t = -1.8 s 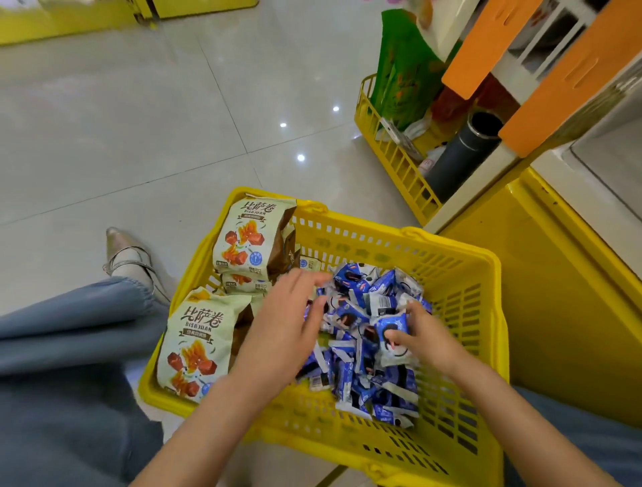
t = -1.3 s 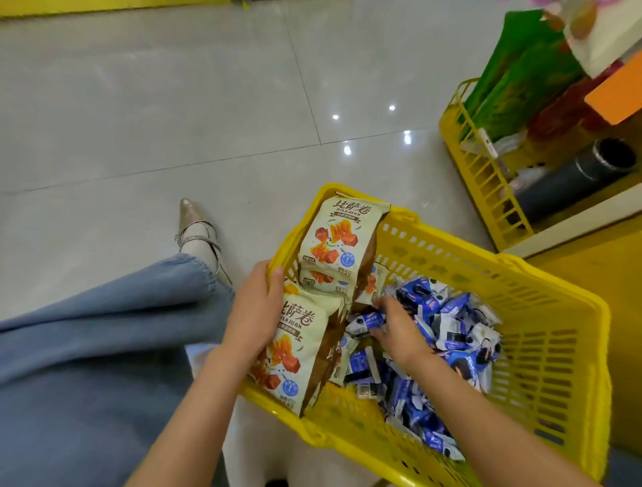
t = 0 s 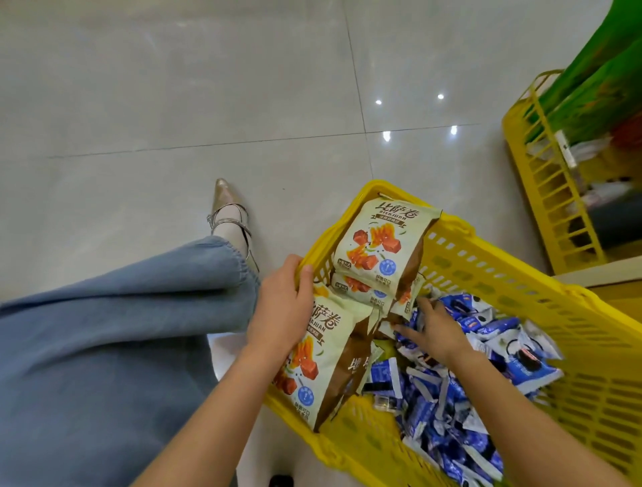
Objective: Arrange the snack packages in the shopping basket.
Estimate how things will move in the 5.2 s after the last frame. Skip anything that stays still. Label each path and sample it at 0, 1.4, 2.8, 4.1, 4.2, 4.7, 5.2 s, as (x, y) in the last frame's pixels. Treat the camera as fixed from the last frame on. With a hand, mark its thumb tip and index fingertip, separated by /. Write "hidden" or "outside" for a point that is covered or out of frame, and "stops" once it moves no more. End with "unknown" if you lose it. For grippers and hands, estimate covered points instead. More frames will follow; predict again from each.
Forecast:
pile of small blue and white snack packets: (461, 382) (466, 376) (471, 393) (487, 395) (484, 395) (467, 394) (470, 395)
left hand: (308, 261)/(313, 270) (310, 259)/(314, 269) (441, 343)/(417, 315) (546, 479)/(524, 411) (529, 472)/(518, 423) (437, 324)/(420, 311) (427, 315)/(431, 333)
right hand: (395, 326)/(416, 298) (375, 382)/(382, 354) (501, 345)/(529, 315) (532, 379)/(525, 353) (512, 405)/(506, 392) (500, 354)/(518, 330) (498, 355)/(535, 331)

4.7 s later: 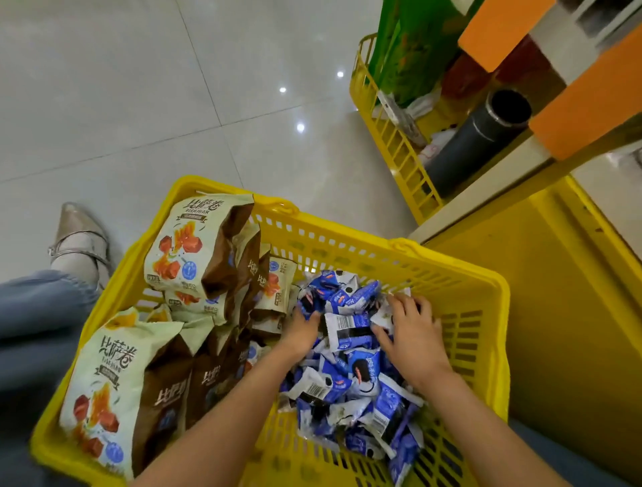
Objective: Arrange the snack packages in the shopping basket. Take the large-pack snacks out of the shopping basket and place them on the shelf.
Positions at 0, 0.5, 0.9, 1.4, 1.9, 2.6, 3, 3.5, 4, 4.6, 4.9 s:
pile of small blue and white snack packets: (353, 367) (354, 373) (356, 368) (355, 361) (357, 358) (365, 354) stops
cream and brown pizza roll bag: (196, 243) (196, 243) (196, 243) (196, 243) (196, 243) (196, 243) (200, 245) (52, 322) outside hidden hidden
cream and brown pizza roll bag: (122, 394) (122, 394) (122, 394) (122, 394) (122, 394) (122, 394) (122, 394) (122, 394) (119, 397) (465, 432) hidden
left hand: (318, 306)/(306, 297) (312, 299)/(315, 317) (317, 324)/(304, 313) (348, 403)/(348, 358) (339, 399)/(335, 386) (188, 348)/(205, 312) (101, 320)/(105, 295) outside/(56, 300) outside unknown
right hand: (372, 319)/(387, 290) (371, 320)/(401, 287) (378, 331)/(402, 292) (362, 374)/(357, 344) (343, 425)/(353, 416) (293, 350)/(298, 317) (189, 254)/(218, 270) (57, 368)/(84, 318) (102, 384)/(183, 340) (508, 413)/(573, 371) unknown

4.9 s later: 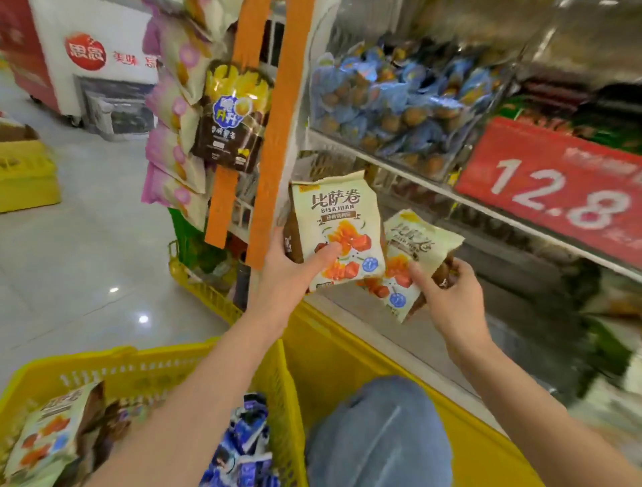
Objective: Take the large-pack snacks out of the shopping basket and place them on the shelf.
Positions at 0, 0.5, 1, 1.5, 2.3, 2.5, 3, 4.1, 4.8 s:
cream and brown pizza roll bag: (336, 231) (386, 243) (378, 238) (385, 273) (489, 303) (491, 302) (498, 291) (509, 284) (509, 284)
cream and brown pizza roll bag: (409, 263) (472, 275) (447, 260) (451, 247) stops
cream and brown pizza roll bag: (52, 430) (52, 430) (52, 430) (52, 430) (52, 430) (52, 430) (52, 430) (52, 430) (43, 419)
left hand: (347, 247)/(313, 218) (395, 251)/(371, 229) (387, 242)/(365, 225) (386, 281)/(373, 256) (439, 307)/(441, 298) (440, 313)/(433, 317) (435, 313)/(430, 321) (215, 325)/(219, 315) outside
right hand: (407, 261)/(432, 255) (480, 267)/(495, 274) (448, 262)/(465, 261) (438, 252)/(435, 241) (492, 291)/(519, 270) (488, 289)/(508, 267) (504, 270)/(510, 254) (297, 338)/(298, 321) (53, 417)/(106, 403)

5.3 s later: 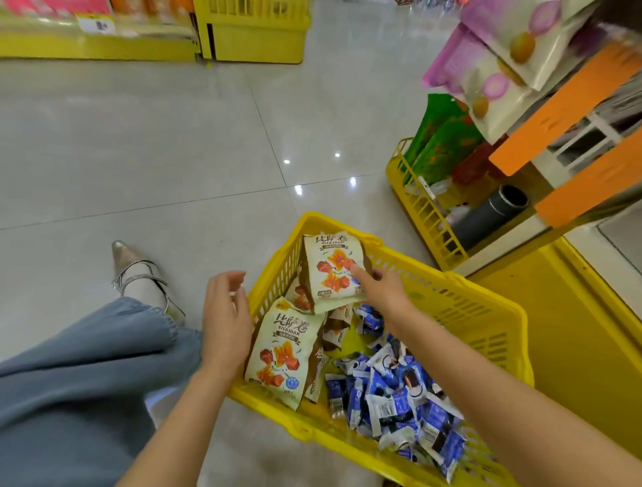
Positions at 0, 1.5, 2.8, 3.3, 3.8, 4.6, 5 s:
cream and brown pizza roll bag: (334, 269) (401, 265) hidden hidden hidden outside outside
cream and brown pizza roll bag: (285, 351) (417, 327) outside outside outside stops
left hand: (243, 283)/(247, 272) (370, 254)/(347, 233) outside outside outside outside outside
right hand: (350, 262)/(350, 269) (416, 324)/(438, 314) outside outside outside outside outside

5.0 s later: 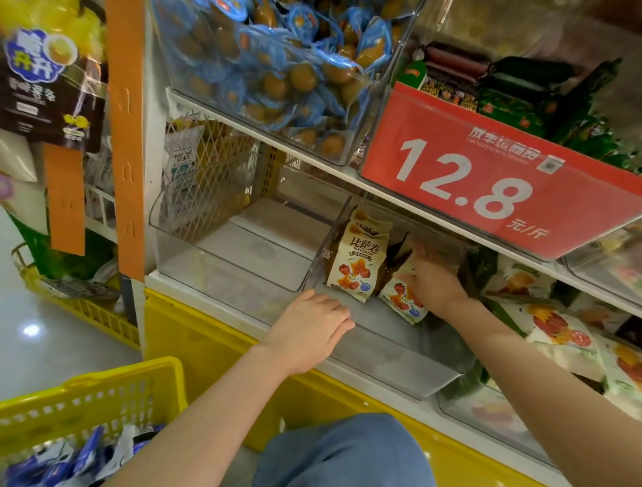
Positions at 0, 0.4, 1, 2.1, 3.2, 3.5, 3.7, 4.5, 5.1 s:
cream and brown pizza roll bag: outside outside outside outside outside outside outside outside (163, 326)
cream and brown pizza roll bag: outside outside outside outside outside outside outside outside (286, 282)
left hand: (354, 317)/(349, 320) (264, 346)/(272, 320) outside outside outside outside outside outside (140, 342)/(106, 323)
right hand: (400, 269)/(407, 235) (313, 330)/(305, 310) outside outside outside outside outside outside (295, 247)/(320, 215)

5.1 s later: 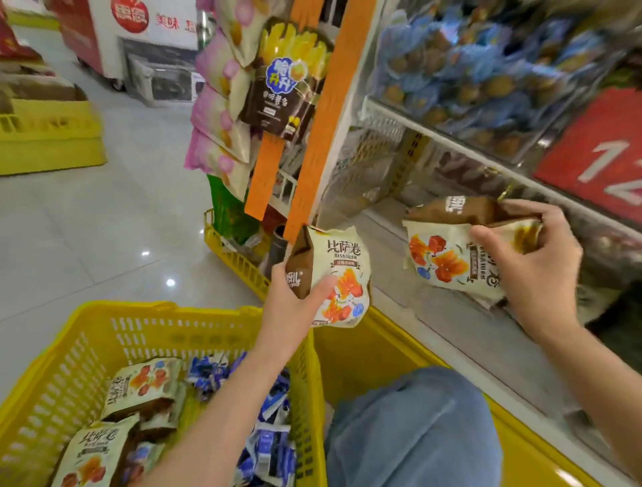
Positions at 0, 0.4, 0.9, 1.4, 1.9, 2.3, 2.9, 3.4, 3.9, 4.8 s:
cream and brown pizza roll bag: (331, 276) (381, 267) (367, 270) (436, 289) (556, 312) (537, 325) (545, 318) (545, 318) hidden hidden
cream and brown pizza roll bag: (466, 249) (509, 292) (482, 283) (497, 272) (497, 272) (497, 272) (497, 272) (497, 272) hidden hidden
left hand: (333, 277)/(310, 260) (392, 263)/(365, 242) (383, 259)/(359, 241) (459, 292)/(446, 254) (518, 294)/(506, 273) (499, 307)/(483, 309) (481, 308)/(483, 296) (215, 308)/(217, 311) (6, 430)/(5, 441) (6, 438)/(6, 467)
right hand: (471, 225)/(501, 201) (492, 274)/(514, 250) (473, 242)/(485, 241) (456, 283)/(449, 230) (561, 306)/(601, 269) (534, 306)/(543, 286) (486, 309)/(499, 281) (291, 309)/(298, 290) (128, 419)/(134, 416) (90, 454)/(130, 446)

